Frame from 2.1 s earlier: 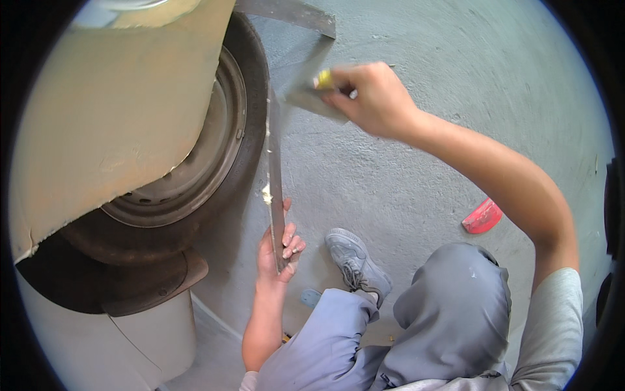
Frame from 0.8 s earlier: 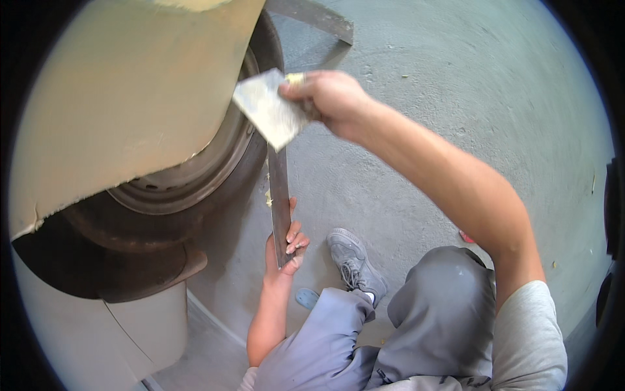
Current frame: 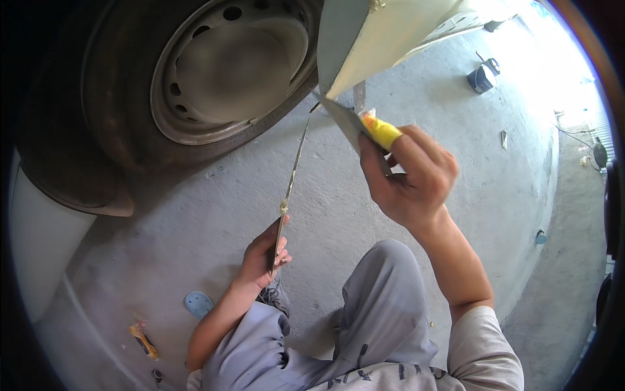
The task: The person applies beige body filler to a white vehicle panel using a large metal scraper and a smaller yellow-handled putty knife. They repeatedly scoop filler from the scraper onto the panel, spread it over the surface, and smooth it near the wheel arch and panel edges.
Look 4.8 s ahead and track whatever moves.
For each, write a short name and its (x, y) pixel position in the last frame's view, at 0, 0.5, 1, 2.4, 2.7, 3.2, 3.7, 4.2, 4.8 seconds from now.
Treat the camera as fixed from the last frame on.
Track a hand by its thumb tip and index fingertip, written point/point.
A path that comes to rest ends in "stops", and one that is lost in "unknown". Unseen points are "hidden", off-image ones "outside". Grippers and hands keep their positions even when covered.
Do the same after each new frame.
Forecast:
large rectangular metal scraper: (288, 195) (282, 207) (269, 211) (278, 239) (330, 226) (422, 205) (376, 232) (377, 237) (411, 216)
small metal putty knife: (350, 127) (323, 155) hidden (364, 209) (446, 189) (464, 225) (513, 170) (463, 53) (471, 210)
left hand: (272, 230)/(287, 218) (268, 238)/(282, 226) (254, 249)/(268, 233) (256, 270)/(273, 261) (288, 257)/(301, 245) (392, 251)/(393, 230) (348, 256)/(350, 247) (349, 252)/(357, 245) (373, 243)/(384, 234)
right hand: (365, 139)/(378, 148) (332, 164)/(345, 175) (347, 189)/(351, 193) (380, 211)/(377, 201) (454, 190)/(454, 177) (472, 234)/(479, 227) (517, 186)/(533, 175) (485, 90)/(493, 70) (475, 242)/(478, 248)

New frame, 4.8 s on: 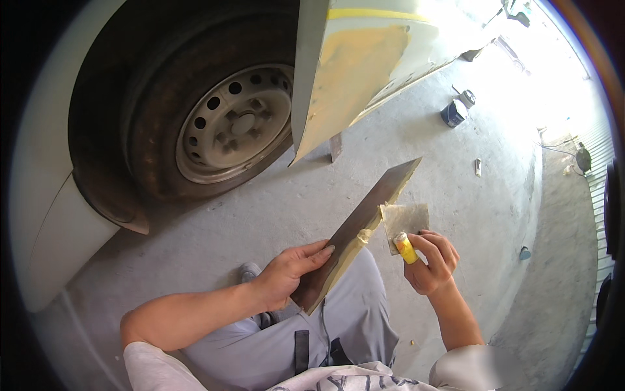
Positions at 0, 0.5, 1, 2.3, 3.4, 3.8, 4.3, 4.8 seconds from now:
large rectangular metal scraper: (356, 233) (382, 247) (366, 259) (402, 207) (453, 236) (451, 225) (498, 249) (497, 266)
small metal putty knife: (405, 226) (380, 161) hidden (444, 232) (496, 251) (500, 244) (522, 272) (508, 282)
left hand: (326, 249)/(340, 248) (362, 258)/(366, 261) (355, 261)/(358, 260) (378, 211)/(375, 207) (448, 223)/(431, 232) (449, 240)/(448, 245) (503, 246)/(491, 255) (502, 258)/(492, 262)
right hand: (412, 250)/(413, 254) (423, 169)/(418, 165) (331, 194)/(328, 179) (454, 236)/(452, 232) (503, 248)/(497, 239) (504, 250)/(500, 239) (527, 286)/(529, 277) (511, 296)/(512, 286)

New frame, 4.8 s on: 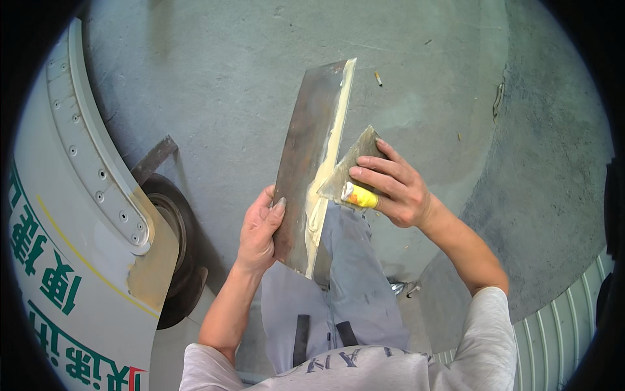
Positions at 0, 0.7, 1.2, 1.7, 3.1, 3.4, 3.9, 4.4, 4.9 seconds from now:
large rectangular metal scraper: (312, 164) (294, 134) (262, 131) (279, 195) (280, 201) (279, 203) (280, 205) (281, 204) (269, 184)
small metal putty knife: (353, 171) (379, 131) (289, 208) (177, 192) (147, 200) (150, 200) (156, 204) (154, 211) (239, 153)
left hand: (280, 203)/(289, 187) (259, 185)/(258, 162) (237, 158)/(238, 146) (272, 221)/(272, 212) (272, 227)/(271, 212) (272, 225)/(271, 214) (274, 227)/(273, 217) (276, 226)/(275, 220) (257, 210)/(252, 188)
right hand: (366, 201)/(354, 190) (385, 126)/(382, 120) (301, 201)/(297, 183) (180, 188)/(180, 187) (153, 199)/(155, 200) (153, 204)/(155, 204) (160, 210)/(162, 210) (158, 217)/(158, 215) (243, 162)/(242, 155)

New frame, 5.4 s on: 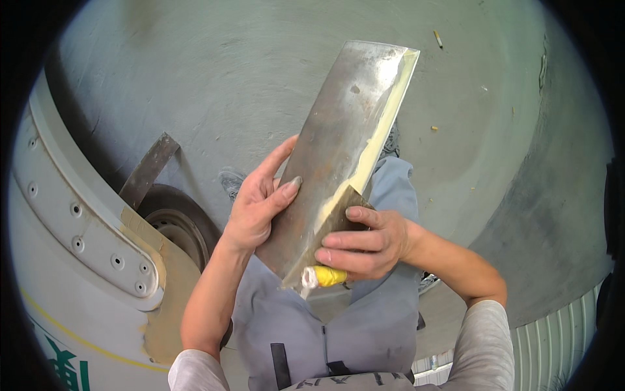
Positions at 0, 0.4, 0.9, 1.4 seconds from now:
large rectangular metal scraper: (342, 156) (335, 177) (227, 133) (150, 200)
small metal putty knife: (327, 238) (398, 136) (307, 183) (197, 251)
left hand: (295, 184)/(295, 144) (305, 209)/(300, 161) (175, 107)/(187, 101) (125, 168)/(134, 176)
right hand: (335, 263)/(321, 253) (401, 165)/(393, 148) (298, 153)/(300, 132) (185, 231)/(174, 225)

